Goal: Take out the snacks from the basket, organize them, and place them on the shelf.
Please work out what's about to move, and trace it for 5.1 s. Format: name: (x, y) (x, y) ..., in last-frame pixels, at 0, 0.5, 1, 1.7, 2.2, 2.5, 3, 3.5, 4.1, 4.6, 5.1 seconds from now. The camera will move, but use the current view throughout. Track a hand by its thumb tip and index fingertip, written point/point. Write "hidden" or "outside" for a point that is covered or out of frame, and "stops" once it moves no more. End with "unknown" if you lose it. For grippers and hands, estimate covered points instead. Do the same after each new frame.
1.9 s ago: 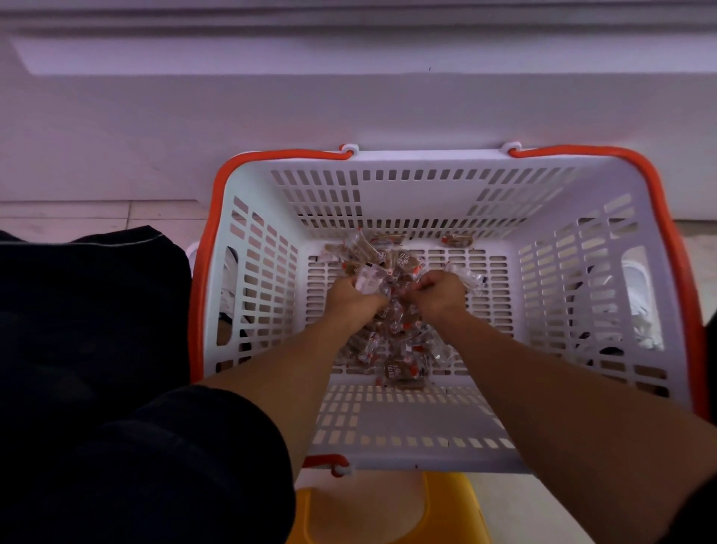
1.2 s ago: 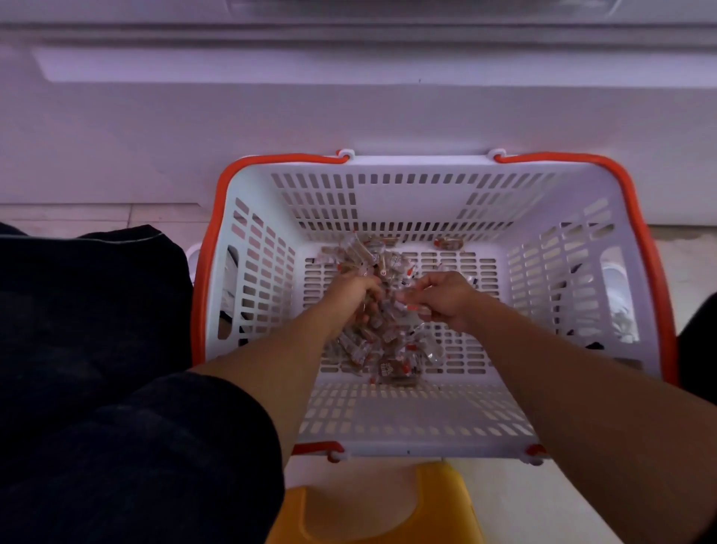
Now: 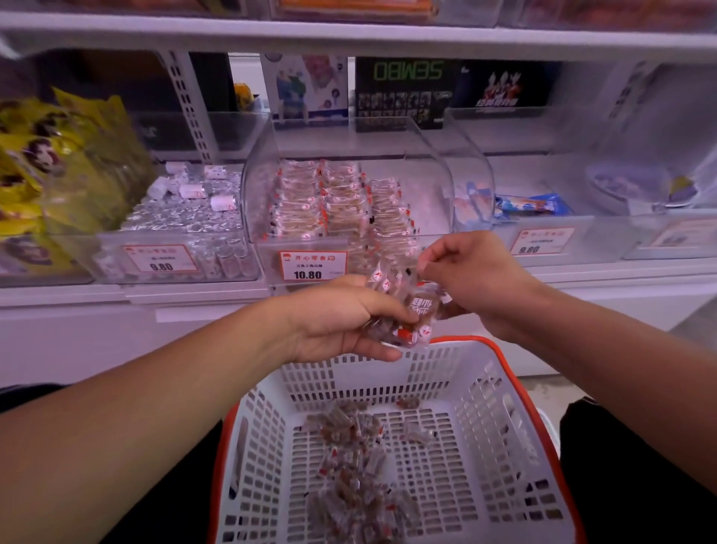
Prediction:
bunch of clear-wrapped brown snacks: (404, 307) (379, 270) (366, 185) (352, 208) (347, 223) (346, 227) (344, 208) hidden hidden hidden hidden
left hand: (420, 324)/(427, 312) (394, 274)/(414, 281) (374, 225)/(379, 210) (332, 197)/(334, 188) (334, 243)/(333, 212) (330, 241)/(328, 216) (331, 214)/(330, 198) (352, 423)/(342, 413) (361, 456)/(336, 437) (368, 505)/(351, 473) (357, 514)/(351, 499)
right hand: (421, 270)/(417, 272) (418, 282)/(404, 256) (380, 205)/(361, 162) (372, 213)/(365, 200) (359, 234)/(355, 215) (354, 238)/(344, 220) (361, 209)/(359, 200) (432, 457)/(436, 419) (365, 466)/(387, 436) (380, 481)/(391, 464) (387, 462)/(397, 463)

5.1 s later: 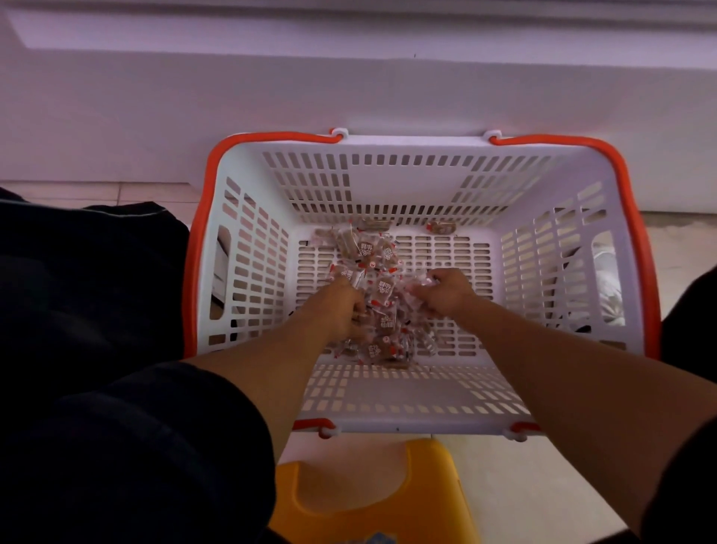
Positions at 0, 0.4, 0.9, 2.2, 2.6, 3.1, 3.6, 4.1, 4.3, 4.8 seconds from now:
bunch of clear-wrapped brown snacks: (392, 296) (391, 288) (521, 58) hidden hidden outside outside outside outside outside
left hand: (368, 333)/(363, 319) (369, 285)/(363, 291) outside/(573, 84) unknown
right hand: (407, 289)/(418, 291) (413, 290)/(413, 288) (622, 112)/(607, 11) unknown

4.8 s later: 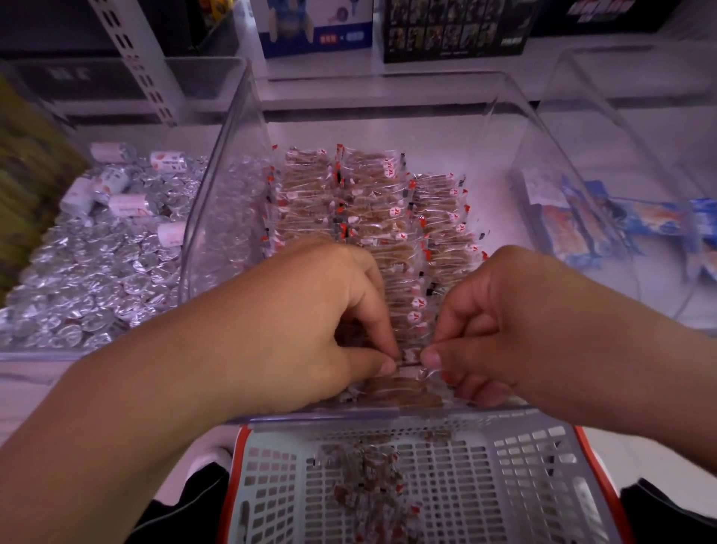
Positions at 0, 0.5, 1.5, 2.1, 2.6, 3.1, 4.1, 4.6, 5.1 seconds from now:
left hand: (403, 379)/(412, 362) (399, 387)/(391, 317) (432, 525)/(420, 510) outside outside outside outside/(435, 543) outside outside
right hand: (418, 362)/(438, 374) (426, 341)/(426, 339) outside/(439, 494) outside/(415, 507) outside/(399, 511) outside outside outside outside/(557, 519)

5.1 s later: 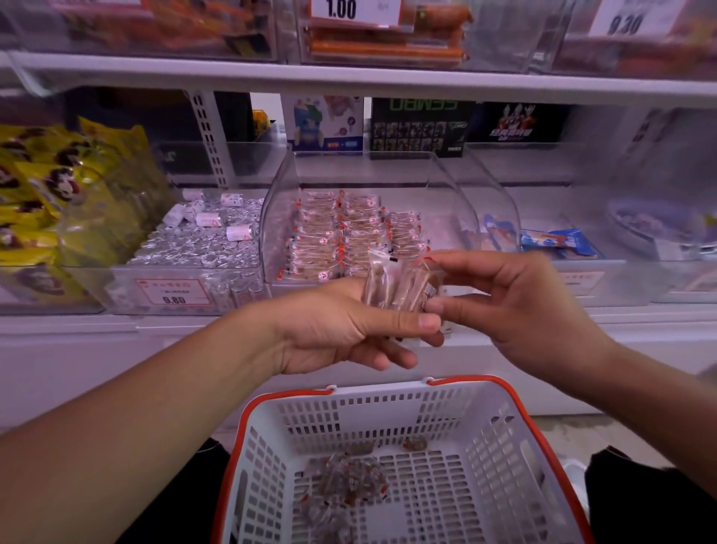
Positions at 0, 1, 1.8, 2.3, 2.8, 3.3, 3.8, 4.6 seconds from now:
bunch of clear-wrapped brown snacks: (401, 294) (417, 253) (397, 197) (397, 202) stops
left hand: (437, 325)/(444, 317) (387, 181)/(452, 231) (370, 238)/(362, 213) (370, 242)/(364, 216) (371, 243)/(365, 217) (366, 258)/(349, 276) outside/(307, 495) outside/(339, 506)
right hand: (429, 312)/(417, 260) (418, 288)/(404, 229) (392, 203)/(399, 192) (410, 189)/(399, 176) (406, 196)/(405, 190) (436, 259)/(427, 258) outside/(392, 514) outside

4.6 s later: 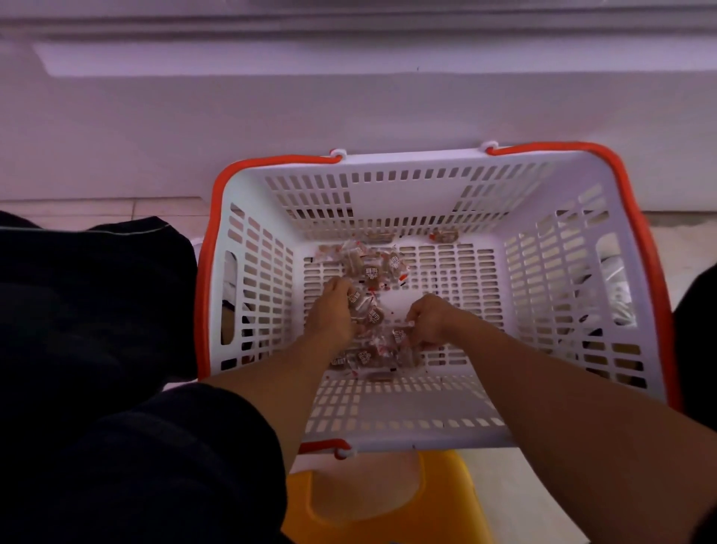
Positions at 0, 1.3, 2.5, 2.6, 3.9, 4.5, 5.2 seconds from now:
bunch of clear-wrapped brown snacks: (381, 325) (390, 310) hidden hidden outside outside outside
left hand: (359, 325)/(352, 290) (383, 275)/(369, 279) unknown
right hand: (409, 345)/(412, 335) (427, 325)/(420, 311) unknown

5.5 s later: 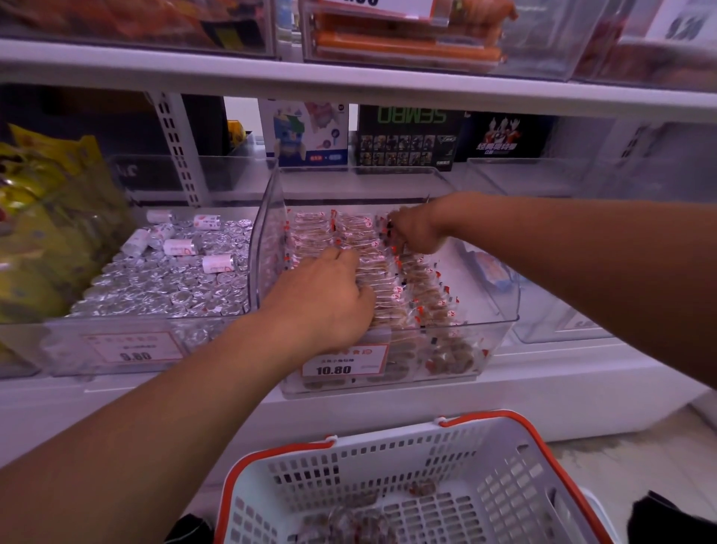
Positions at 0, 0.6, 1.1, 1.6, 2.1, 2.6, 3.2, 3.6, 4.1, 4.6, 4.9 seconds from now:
bunch of clear-wrapped brown snacks: hidden hidden hidden hidden outside outside outside outside outside (490, 454) (489, 416)
left hand: (370, 285)/(356, 267) (371, 286)/(356, 268) (373, 285)/(357, 271) (372, 266)/(363, 271) outside outside outside outside outside (482, 413)/(525, 458) (512, 433)/(530, 436)
right hand: (412, 245)/(401, 232) (410, 239)/(400, 216) (414, 251)/(388, 213) (411, 203)/(401, 199) outside outside outside outside (451, 537)/(436, 515) (528, 469)/(485, 372) (496, 417)/(471, 356)

